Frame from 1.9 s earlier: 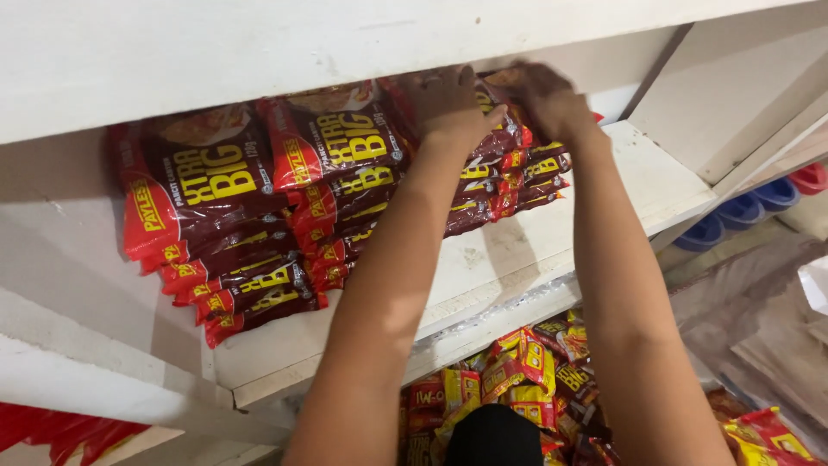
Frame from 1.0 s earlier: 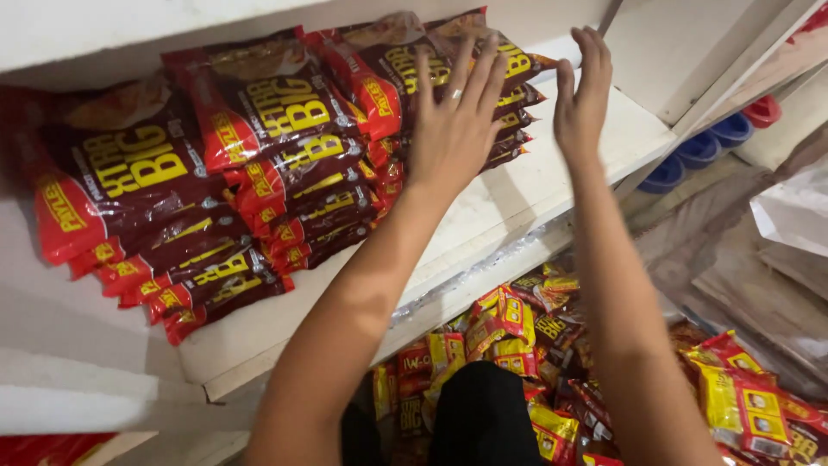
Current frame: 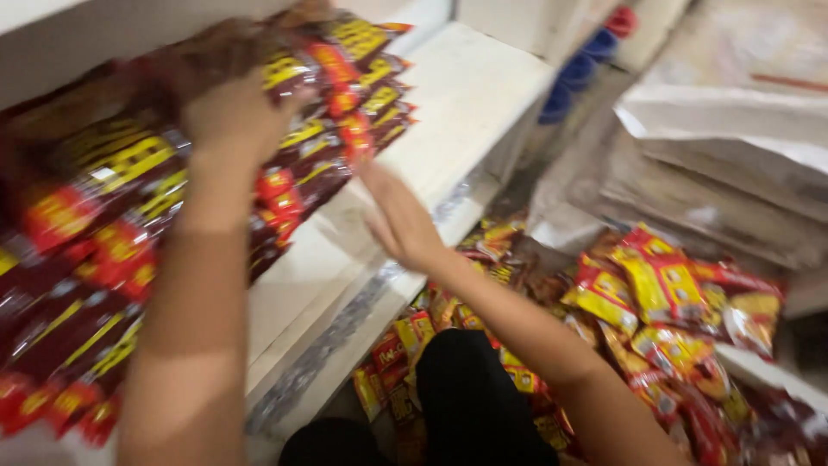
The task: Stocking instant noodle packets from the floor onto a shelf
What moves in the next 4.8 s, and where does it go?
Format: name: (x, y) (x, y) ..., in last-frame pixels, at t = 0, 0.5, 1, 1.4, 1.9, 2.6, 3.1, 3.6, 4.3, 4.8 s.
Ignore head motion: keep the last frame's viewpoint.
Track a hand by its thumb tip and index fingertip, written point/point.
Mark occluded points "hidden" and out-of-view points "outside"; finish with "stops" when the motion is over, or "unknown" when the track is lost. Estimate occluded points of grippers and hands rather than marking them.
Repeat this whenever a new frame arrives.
maroon Xtra Big noodle packet: hidden hidden (554, 334) (504, 341) (508, 331) (514, 354) (440, 339) (433, 356) (409, 375) (407, 399)
left hand: (306, 88)/(256, 72) (410, 237)/(405, 196) (409, 275)/(416, 249) (461, 321)/(482, 334) (457, 309)/(467, 339) (506, 378)/(484, 333) (435, 351)/(418, 344) (424, 372)/(412, 361) (362, 340)/(347, 312) (352, 342)/(352, 332)
right hand: (363, 215)/(356, 169) (518, 340)/(510, 325) (558, 341)/(559, 320) (532, 361)/(526, 344) (554, 310)/(549, 312) (538, 308)/(555, 304) (485, 293)/(480, 286) (480, 291)/(476, 284) (452, 398)/(432, 355) (451, 405)/(436, 359)

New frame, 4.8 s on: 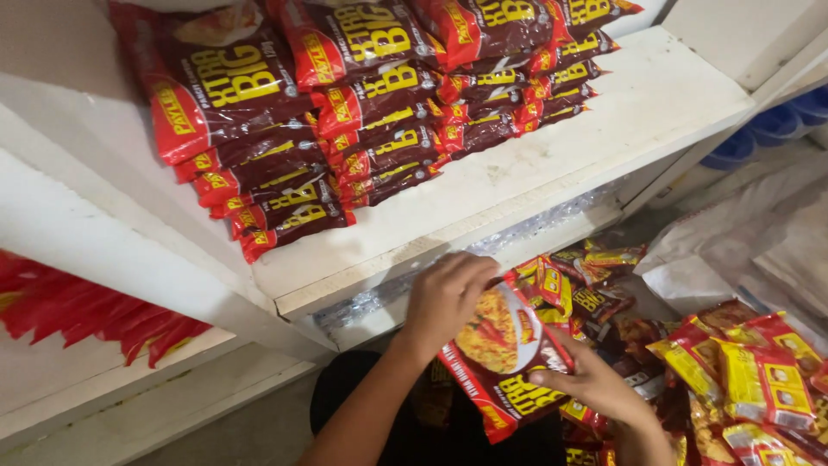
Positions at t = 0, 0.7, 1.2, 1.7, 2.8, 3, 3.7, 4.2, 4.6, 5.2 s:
maroon Xtra Big noodle packet: (505, 349) (257, 46) (199, 32) (188, 33) hidden hidden hidden hidden (159, 87) (159, 87)
maroon Xtra Big noodle packet: hidden hidden hidden hidden hidden (609, 345) (621, 298) (570, 320) (468, 323) (446, 321)
left hand: (490, 276)/(494, 267) (357, 244)/(347, 231) (347, 243)/(340, 228) (348, 246)/(339, 231) (344, 260)/(345, 253) (343, 262)/(343, 255) (345, 264)/(348, 258) (476, 331)/(471, 301) (444, 327)/(424, 296) (420, 318)/(422, 313)
right hand: (534, 378)/(532, 335) (317, 6)/outside outside (132, 22)/outside (626, 349)/(621, 340) (611, 331)/(606, 330) (627, 297)/(628, 307) (637, 337)/(638, 319) (536, 309)/(532, 287) (470, 287)/(472, 288)

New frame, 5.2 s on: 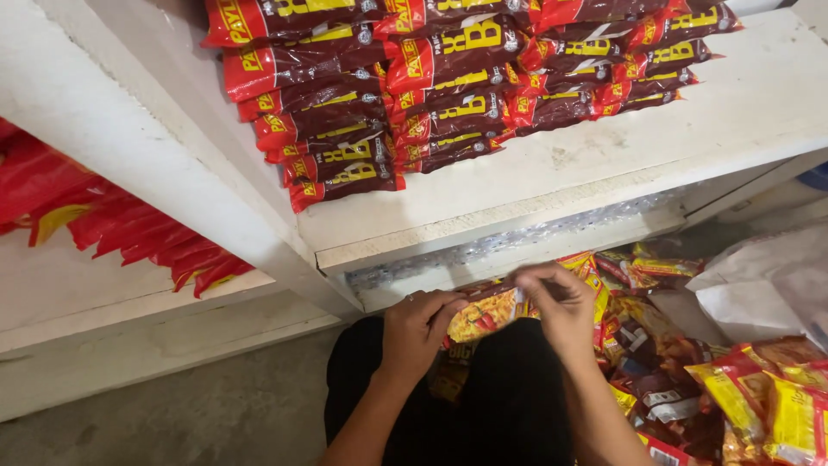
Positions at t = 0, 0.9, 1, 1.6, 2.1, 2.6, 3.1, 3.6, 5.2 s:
maroon Xtra Big noodle packet: (485, 311) (471, 312) (469, 320) (482, 308) (481, 295) (516, 349) (506, 272) (529, 232) outside
left hand: (460, 303)/(462, 298) (444, 341)/(456, 290) (438, 342)/(446, 298) (452, 329)/(444, 299) (473, 329)/(452, 296) (478, 365)/(494, 317) (472, 346)/(475, 300) (449, 340)/(421, 260) (357, 377)/(338, 340)
right hand: (514, 281)/(515, 282) (505, 273)/(508, 278) (542, 253)/(548, 252) (555, 266)/(546, 253) (542, 285)/(536, 262) (540, 284)/(507, 272) (545, 288)/(539, 244) (569, 252)/(567, 207) outside

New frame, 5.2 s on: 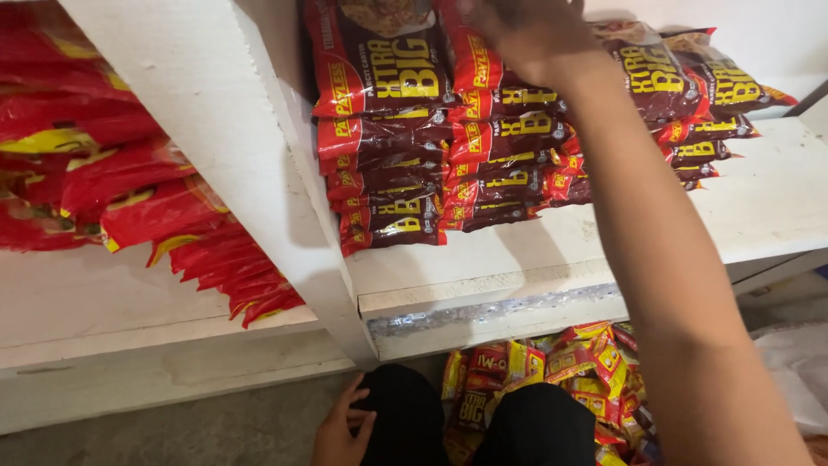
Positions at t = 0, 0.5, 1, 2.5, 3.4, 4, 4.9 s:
maroon Xtra Big noodle packet: (505, 45) (505, 42) (516, 33) stops
maroon Xtra Big noodle packet: hidden hidden hidden hidden hidden (593, 440) (702, 454)
left hand: (372, 422)/(357, 380) (391, 420)/(377, 379) (396, 422)/(383, 380) (452, 418)/(451, 381) (502, 387)/(515, 360) (592, 371)/(624, 355) (608, 393)/(624, 363)
right hand: (471, 10)/outside (393, 52)/(378, 8) (359, 94)/(329, 50) outside/(687, 461) outside/(569, 464) outside/(610, 446) outside/(731, 463)

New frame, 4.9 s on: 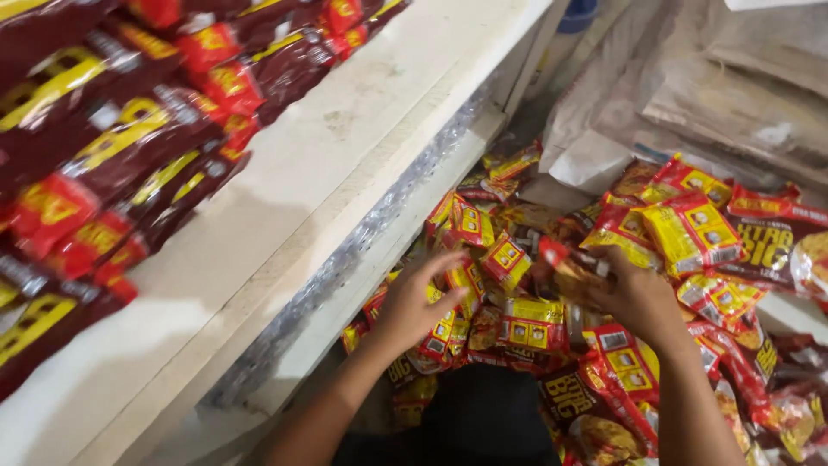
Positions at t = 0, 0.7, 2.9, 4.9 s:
maroon Xtra Big noodle packet: (576, 269) (463, 298) hidden outside
left hand: (465, 294)/(462, 253) (415, 287)/(425, 286) (423, 315)/(419, 264) (424, 305)/(421, 263)
right hand: (588, 295)/(597, 260) (515, 265)/(514, 255) unknown

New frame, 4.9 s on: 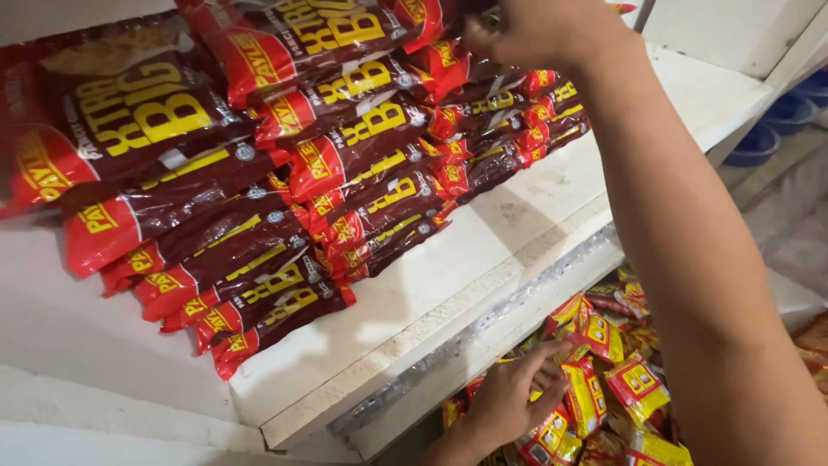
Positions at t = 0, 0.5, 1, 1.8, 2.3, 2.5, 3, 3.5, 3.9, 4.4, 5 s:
maroon Xtra Big noodle packet: hidden hidden hidden (651, 337) (659, 351) (637, 353) (588, 365) (556, 355) (567, 343) (574, 355) (597, 370)
left hand: (563, 385)/(565, 344) (557, 388)/(559, 342) (591, 398)/(596, 356) (589, 384)/(600, 342) (588, 369)/(596, 331) (601, 366)/(594, 325) (580, 319)/(543, 291) (537, 311)/(510, 300) (544, 302)/(515, 297) (549, 319)/(523, 301) (564, 343)/(554, 329)

